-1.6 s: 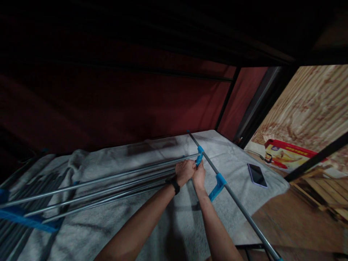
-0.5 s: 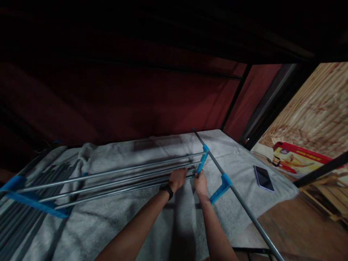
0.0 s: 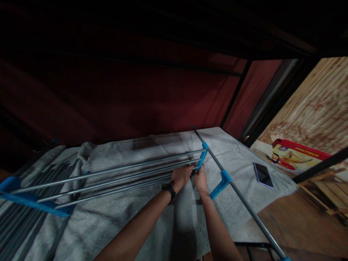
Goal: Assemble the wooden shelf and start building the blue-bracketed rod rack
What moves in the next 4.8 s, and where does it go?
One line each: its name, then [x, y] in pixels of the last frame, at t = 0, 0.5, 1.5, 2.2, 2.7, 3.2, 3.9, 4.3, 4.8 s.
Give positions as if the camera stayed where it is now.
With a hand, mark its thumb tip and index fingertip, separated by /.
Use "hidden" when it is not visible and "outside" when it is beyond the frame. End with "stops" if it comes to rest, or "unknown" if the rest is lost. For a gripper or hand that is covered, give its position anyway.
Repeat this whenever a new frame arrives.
right hand: [197, 173]/[199, 165] [197, 173]/[198, 165] [197, 173]/[198, 165] [197, 172]/[197, 166] [198, 172]/[196, 165] [197, 173]/[195, 165] [196, 173]/[194, 166] [195, 173]/[194, 166] [193, 172]/[191, 167]

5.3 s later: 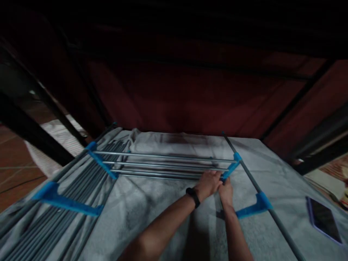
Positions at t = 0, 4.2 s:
metal rod rack with blue brackets: [166, 167] [178, 169]
gray metal rod: [166, 175] [173, 181]
right hand: [220, 181]/[220, 176] [142, 184]/[136, 176]

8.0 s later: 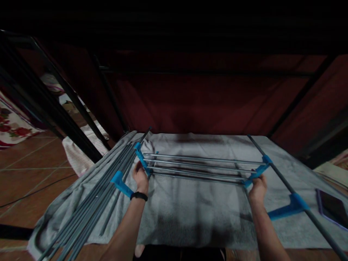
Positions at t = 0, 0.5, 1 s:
left hand: [142, 168]/[142, 161] [130, 148]/[146, 148] [133, 148]/[144, 150]

